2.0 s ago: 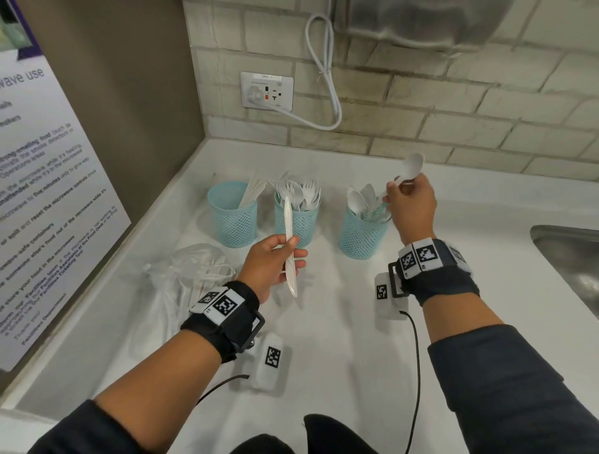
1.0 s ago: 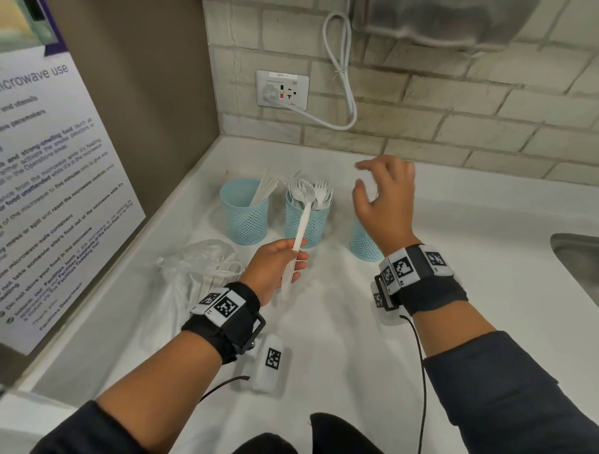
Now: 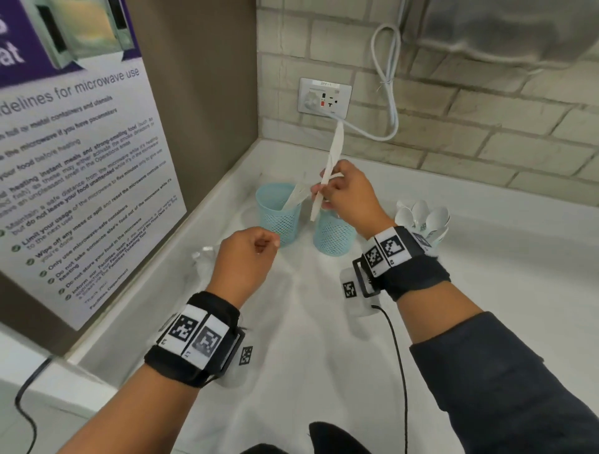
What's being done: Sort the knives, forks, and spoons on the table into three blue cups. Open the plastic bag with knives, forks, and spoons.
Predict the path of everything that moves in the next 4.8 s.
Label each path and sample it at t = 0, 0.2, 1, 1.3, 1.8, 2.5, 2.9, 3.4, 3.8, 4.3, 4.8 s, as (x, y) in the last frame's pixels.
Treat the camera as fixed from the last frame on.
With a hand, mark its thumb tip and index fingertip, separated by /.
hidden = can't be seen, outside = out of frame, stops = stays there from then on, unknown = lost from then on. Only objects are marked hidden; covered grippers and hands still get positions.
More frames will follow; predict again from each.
white plastic knife: (328, 171) (313, 165) hidden hidden hidden hidden hidden hidden hidden hidden hidden
clear plastic bag of cutlery: (203, 271) (247, 290) (240, 283) (244, 283) (299, 289) (336, 318) (326, 319) (327, 323) (333, 318) (333, 315) (331, 304)
left hand: (274, 239)/(279, 238) (259, 256)/(256, 245) (240, 268)/(227, 256) (237, 260)/(231, 253) (305, 265)/(309, 261) (339, 318)/(356, 268) (313, 261)/(336, 249) (335, 297)/(344, 261) (342, 291)/(344, 264) (336, 273)/(344, 261) (335, 255)/(335, 241)
right hand: (321, 189)/(321, 179) (308, 176)/(306, 165) (298, 196)/(281, 195) (281, 195)/(274, 187) (329, 181)/(321, 167) (346, 273)/(342, 273) (318, 290)/(324, 283) (328, 274)/(336, 279) (366, 233)/(364, 241) (338, 289)/(339, 281) (341, 265)/(339, 259)

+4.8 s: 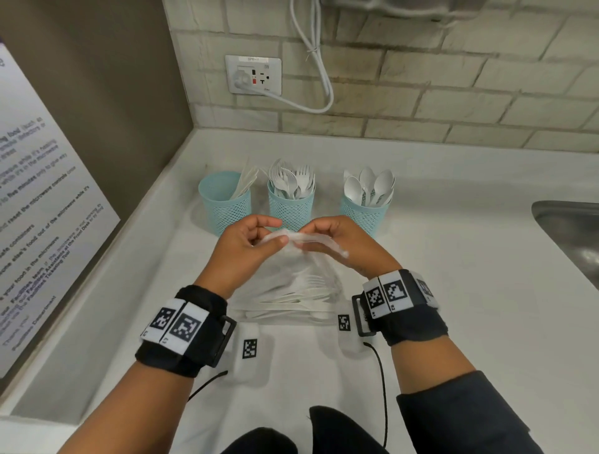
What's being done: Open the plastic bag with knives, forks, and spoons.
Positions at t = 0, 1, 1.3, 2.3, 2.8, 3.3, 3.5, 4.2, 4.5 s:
clear plastic bag of cutlery: (288, 286) (279, 279) (278, 279) (280, 290) (279, 291) (281, 290) (282, 286) (279, 284) (280, 281)
left hand: (287, 236)/(284, 221) (255, 196)/(259, 193) (234, 184)/(251, 174) (282, 244)/(264, 246) (279, 271)/(265, 256) (270, 276)/(256, 269) (277, 274)/(263, 266) (247, 235)/(237, 241) (249, 244)/(247, 248)
right hand: (295, 244)/(293, 239) (302, 242)/(295, 241) (291, 218)/(288, 182) (281, 255)/(286, 251) (281, 236)/(291, 231) (303, 224)/(303, 232) (300, 235)/(299, 229) (320, 238)/(326, 243) (329, 234)/(325, 236)

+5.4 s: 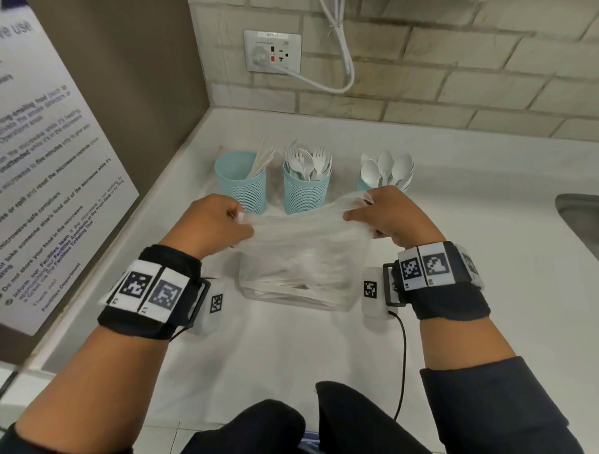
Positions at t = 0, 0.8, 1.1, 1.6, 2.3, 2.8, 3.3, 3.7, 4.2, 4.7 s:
left hand: (249, 230)/(239, 228) (247, 197)/(250, 204) (251, 220)/(244, 212) (267, 242)/(263, 230) (242, 224)/(248, 222) (263, 223)/(269, 220) (261, 223)/(256, 245) (249, 244)/(256, 228) (263, 231)/(264, 239) (258, 227)/(265, 240)
right hand: (342, 215)/(355, 214) (366, 212)/(363, 205) (356, 234)/(353, 213) (340, 232)/(341, 223) (362, 228)/(355, 224) (346, 239)/(346, 234) (344, 225)/(347, 225) (368, 228)/(359, 215) (340, 212)/(347, 220) (357, 231)/(355, 234)

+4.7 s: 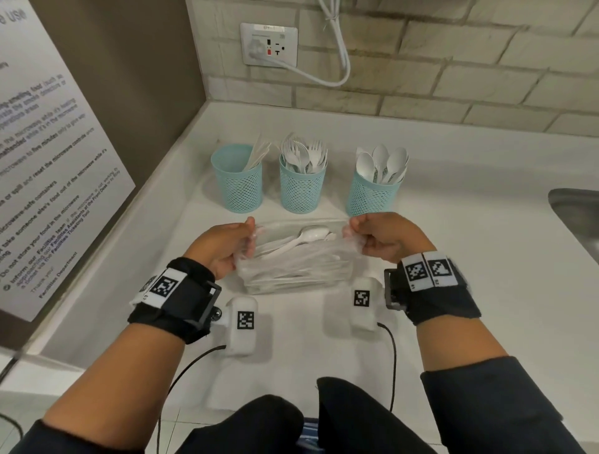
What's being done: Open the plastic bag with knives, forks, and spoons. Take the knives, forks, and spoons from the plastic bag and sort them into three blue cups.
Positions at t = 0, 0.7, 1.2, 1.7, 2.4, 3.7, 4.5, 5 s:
clear plastic bag of cutlery: (299, 257) (299, 265) (299, 255) (294, 257) (296, 262) (299, 270) stops
pair of white plastic spoons: hidden hidden hidden hidden hidden (299, 244) (300, 243) (289, 235)
left hand: (254, 219)/(261, 231) (254, 265)/(255, 255) (235, 264)/(250, 240) (255, 253)/(257, 248) (259, 226)/(264, 241) (298, 267)/(287, 263) (306, 254)/(283, 249) (294, 247)/(293, 250)
right hand: (351, 223)/(349, 225) (341, 249)/(342, 237) (354, 243)/(351, 236) (346, 252)/(330, 241) (339, 228)/(335, 237) (340, 251)/(325, 239) (346, 245)/(331, 236) (345, 243)/(331, 235)

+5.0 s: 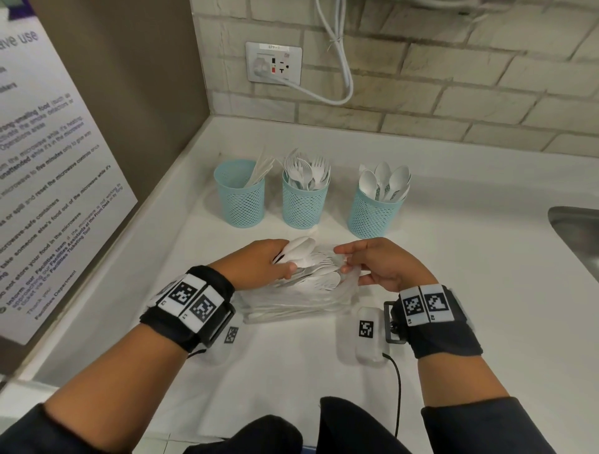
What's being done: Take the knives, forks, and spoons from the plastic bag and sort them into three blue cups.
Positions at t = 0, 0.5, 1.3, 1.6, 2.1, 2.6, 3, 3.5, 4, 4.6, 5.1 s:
white plastic fork: hidden (305, 233) (310, 250) (309, 252) (318, 240) (325, 157) hidden hidden hidden hidden hidden
pair of white plastic knives: hidden hidden (296, 252) (297, 255) (294, 251) (284, 246) (282, 246) (293, 237) (304, 235) (306, 206) (261, 146)
pair of white plastic spoons: (292, 253) (286, 231) (280, 248) (282, 251) (277, 250) (270, 247) (268, 247) (277, 241) (280, 240) (267, 232) (237, 233)
left hand: (296, 265)/(296, 268) (307, 230)/(313, 242) (304, 245)/(322, 247) (305, 250)/(326, 251) (299, 245)/(318, 241) (289, 236)/(304, 229) (288, 236)/(301, 226) (297, 227)/(309, 221) (302, 229)/(321, 220) (276, 212)/(292, 215) (241, 210)/(256, 211)
right hand: (348, 261)/(333, 253) (344, 194)/(334, 193) (324, 215)/(314, 205) (311, 222)/(310, 209) (324, 210)/(324, 201) (338, 123)/(331, 120) (319, 167)/(317, 153) (293, 197)/(304, 201) (302, 214)/(302, 200) (315, 182)/(317, 150) (274, 125)/(276, 100)

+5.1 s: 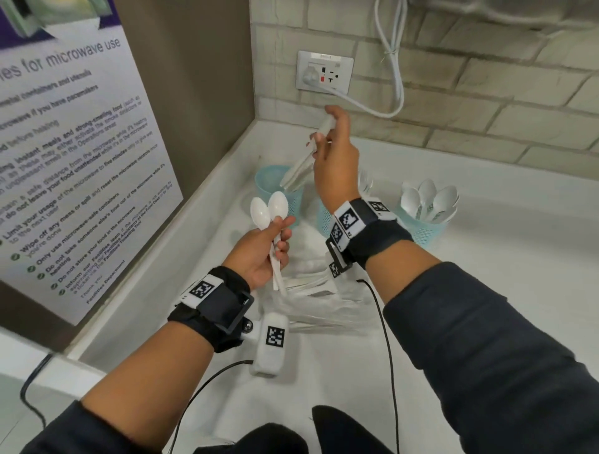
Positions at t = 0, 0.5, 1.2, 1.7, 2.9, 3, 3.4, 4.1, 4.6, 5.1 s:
clear plastic bag of cutlery: (320, 300) (320, 300) (320, 300) (320, 300) (320, 300) (320, 300) (320, 300) (341, 302) stops
pair of white plastic knives: (307, 155) (294, 182) hidden hidden hidden hidden hidden hidden hidden hidden
pair of white plastic spoons: (273, 239) (286, 244) (320, 254) (420, 198) (427, 197) hidden hidden hidden hidden hidden
bunch of white plastic forks and knife: hidden hidden hidden hidden hidden hidden (333, 266) (335, 267) (338, 272) (319, 244)
left hand: (280, 217)/(294, 219) (294, 230)/(312, 224) (339, 233)/(355, 242) (354, 262)/(347, 269) (331, 284)/(324, 271) (331, 281)/(319, 273) (328, 278)/(320, 272) (339, 279)/(323, 270) (341, 281)/(321, 286) (335, 239)/(341, 250)
right hand: (322, 135)/(326, 111) (306, 158)/(295, 150) (329, 201)/(325, 213) (463, 169)/(444, 168) (420, 195)/(433, 191) (427, 180)/(437, 184) (359, 255)/(365, 251) (370, 265)/(357, 258) (371, 264)/(361, 256) (347, 246)/(336, 233)

